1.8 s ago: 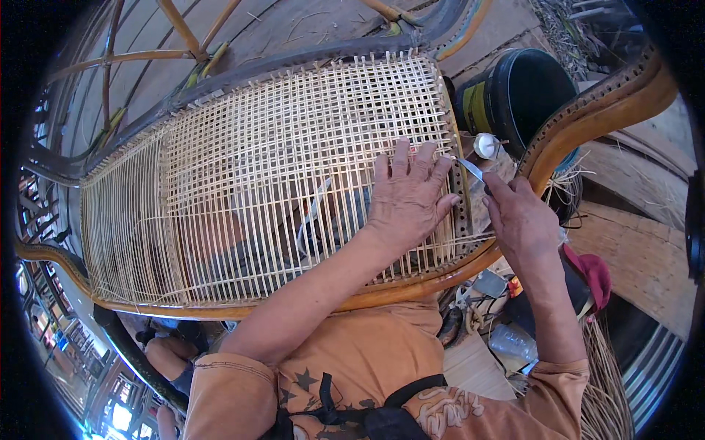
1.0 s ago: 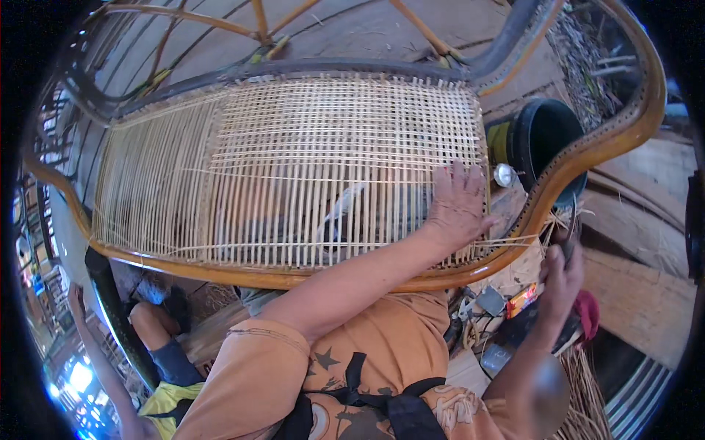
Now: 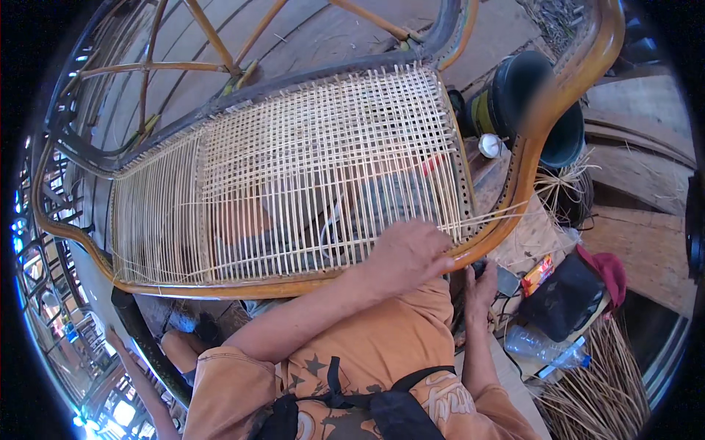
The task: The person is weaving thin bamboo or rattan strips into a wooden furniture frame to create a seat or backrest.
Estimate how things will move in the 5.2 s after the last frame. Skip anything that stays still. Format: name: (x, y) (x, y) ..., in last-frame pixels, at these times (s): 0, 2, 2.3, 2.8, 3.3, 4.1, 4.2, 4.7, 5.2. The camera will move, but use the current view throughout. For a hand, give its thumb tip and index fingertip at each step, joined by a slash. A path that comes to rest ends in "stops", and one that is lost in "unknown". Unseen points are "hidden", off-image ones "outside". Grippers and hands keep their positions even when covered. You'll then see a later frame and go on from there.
dark-handled knife: (478, 267) hidden hidden hidden (472, 271) (575, 268) (563, 211) (490, 99) (478, 104)
thin pale weaving strip: (306, 188) (306, 188) (306, 188) (306, 188) (306, 188) (306, 188) (306, 188) (329, 195) (320, 198)
left hand: (443, 255)/(441, 245) (454, 157)/(450, 154) (452, 142)/(449, 139) (457, 149)/(458, 143) (455, 149)/(457, 141) (213, 198)/(203, 180) (211, 204)/(201, 185) (207, 210)/(200, 195) (200, 209)/(193, 197)
right hand: (471, 265)/(480, 260) (515, 194)/(526, 184) (513, 194)/(526, 185) (512, 195)/(523, 186) (527, 206)/(529, 195) (551, 266)/(565, 256) (538, 233)/(559, 213) (481, 131)/(498, 121) (485, 138)/(496, 121)

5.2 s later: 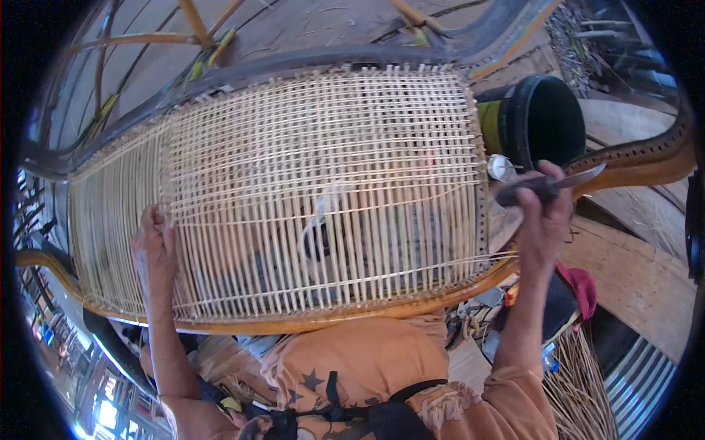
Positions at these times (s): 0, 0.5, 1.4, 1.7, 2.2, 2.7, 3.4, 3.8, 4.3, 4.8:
dark-handled knife: (551, 185) (486, 215) (452, 202) (443, 194) (518, 210) (494, 305) (466, 291) (464, 300) (464, 306) (464, 312)
thin pale weaving strip: (314, 216) (279, 215) (305, 215) stops
left hand: (168, 226)/(158, 211) (168, 219)/(167, 213) (156, 204)/(155, 200) (153, 203)/(153, 198) (157, 202)/(151, 187) (440, 275)/(446, 268) (445, 277)/(450, 273) (416, 264)/(422, 253) (442, 265)/(448, 259) (445, 275)/(449, 270)
right hand: (519, 185)/(531, 166) (510, 244)/(508, 215) (467, 218)/(481, 214) (459, 210)/(466, 204) (525, 232)/(523, 215) (490, 306)/(481, 297) (462, 300)/(463, 293) (466, 306)/(470, 299) (456, 281)/(463, 280) (531, 260)/(531, 252)

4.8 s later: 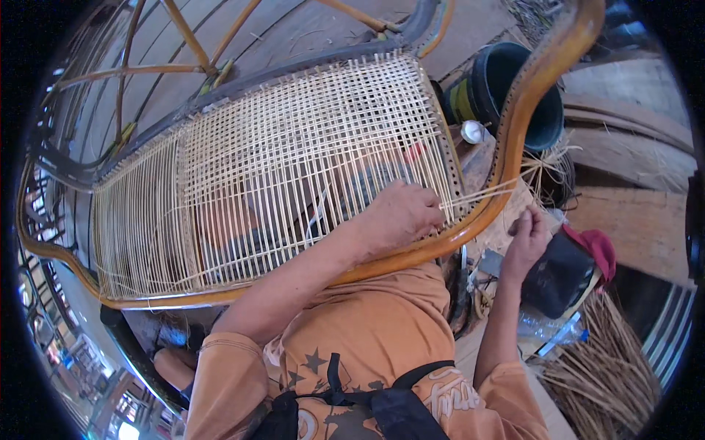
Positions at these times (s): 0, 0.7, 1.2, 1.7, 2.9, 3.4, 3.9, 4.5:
small glue applicator stick: hidden (478, 129) (483, 135) hidden (455, 233) (454, 235) (491, 240) hidden
right hand: (524, 211)/(523, 205) (493, 125)/(493, 124) (502, 140)/(494, 142) (534, 178)/(530, 173) (483, 241)/(477, 233) (477, 246)/(474, 237) (515, 255)/(513, 245) (499, 142)/(493, 136)

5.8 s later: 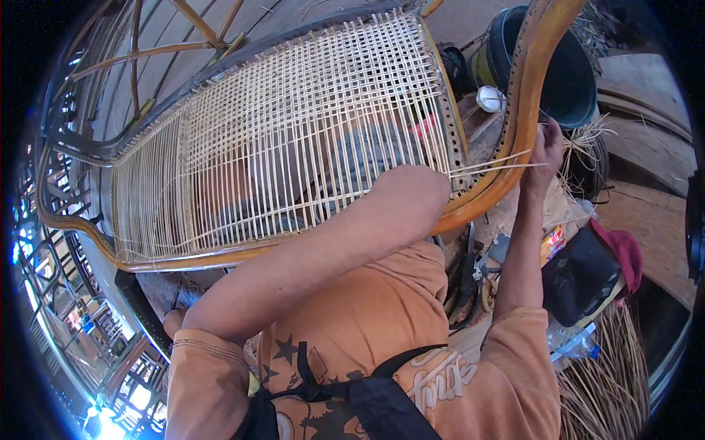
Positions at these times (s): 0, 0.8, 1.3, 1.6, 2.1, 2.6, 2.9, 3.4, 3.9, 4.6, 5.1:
left hand: (430, 201)/(426, 199) (431, 202)/(427, 197) (410, 148)/(401, 147) (417, 153)/(408, 152) (404, 150)/(398, 150) (428, 191)/(418, 185) (428, 192)/(418, 188) (428, 190)/(423, 189) (430, 192)/(424, 186) (422, 192)/(407, 179) (423, 195)/(409, 176)
right hand: (540, 125)/(543, 116) (510, 218)/(512, 205) (473, 223)/(501, 206) (448, 206)/(510, 189) (447, 208)/(504, 186) (448, 208)/(504, 185) (447, 209)/(503, 187) (495, 215)/(500, 200) (530, 194)/(532, 182) (526, 231)/(518, 233) (494, 247)/(495, 245)

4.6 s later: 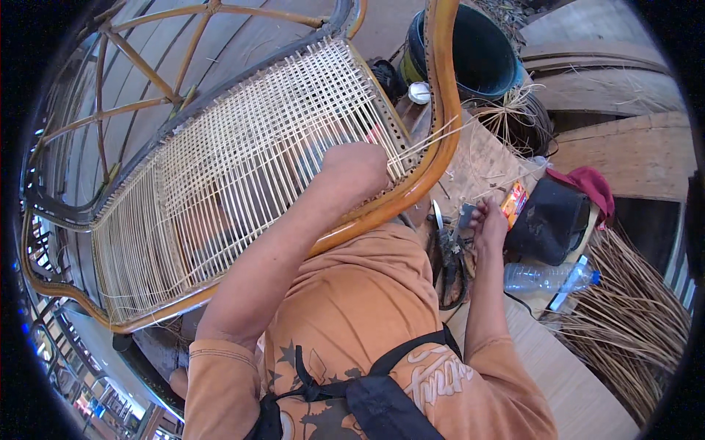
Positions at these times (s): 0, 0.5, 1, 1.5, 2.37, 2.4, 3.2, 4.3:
long brown rattan stick: hidden (538, 205) (492, 192) (498, 171) (464, 267) (463, 264) (475, 122) (483, 92)
left hand: (380, 182)/(365, 176) (382, 184)/(365, 173) (383, 180)/(374, 167) (381, 178)/(381, 169) (390, 176)/(391, 168) (391, 175)/(392, 168) (415, 185)/(412, 178) (348, 188)/(355, 174)
right hand: (488, 198)/(482, 202) (460, 215)/(461, 214) (426, 184)/(425, 181) (412, 187)/(414, 180) (414, 193)/(413, 190) (414, 193)/(413, 190) (429, 172)/(406, 162) (426, 194)/(428, 183)

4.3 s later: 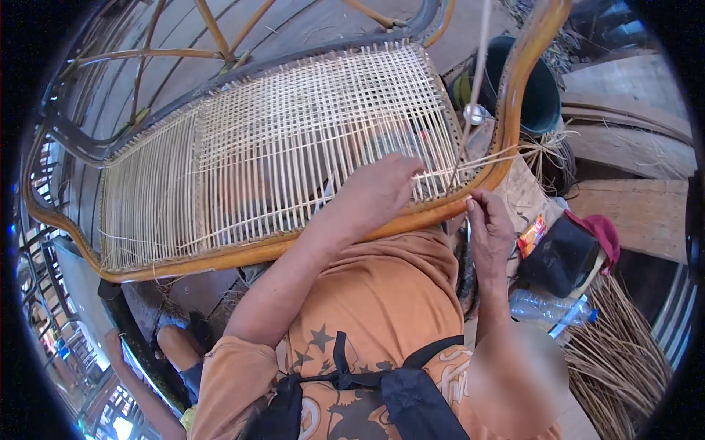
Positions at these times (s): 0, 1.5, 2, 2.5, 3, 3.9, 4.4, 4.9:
wooden chair frame with cane weave: (289, 156) (279, 170) (279, 176) (264, 169) (285, 159) stops
long brown rattan stick: (478, 82) (478, 82) (478, 82) (486, 70) (493, 59) (367, 69) (350, 92) (328, 73)
left hand: (409, 184)/(416, 173) (309, 222)/(302, 205) (317, 225)/(309, 206) (314, 218)/(307, 201) (467, 172)/(464, 158) (389, 95)/(398, 94) (344, 95)/(356, 90) (320, 101)/(348, 99)
right hand: (471, 207)/(474, 198) (371, 56)/(372, 56) (376, 52)/(375, 52) outside (489, 188)/(484, 179) (460, 194)/(460, 190) (455, 196)/(458, 197) (473, 239)/(485, 230)

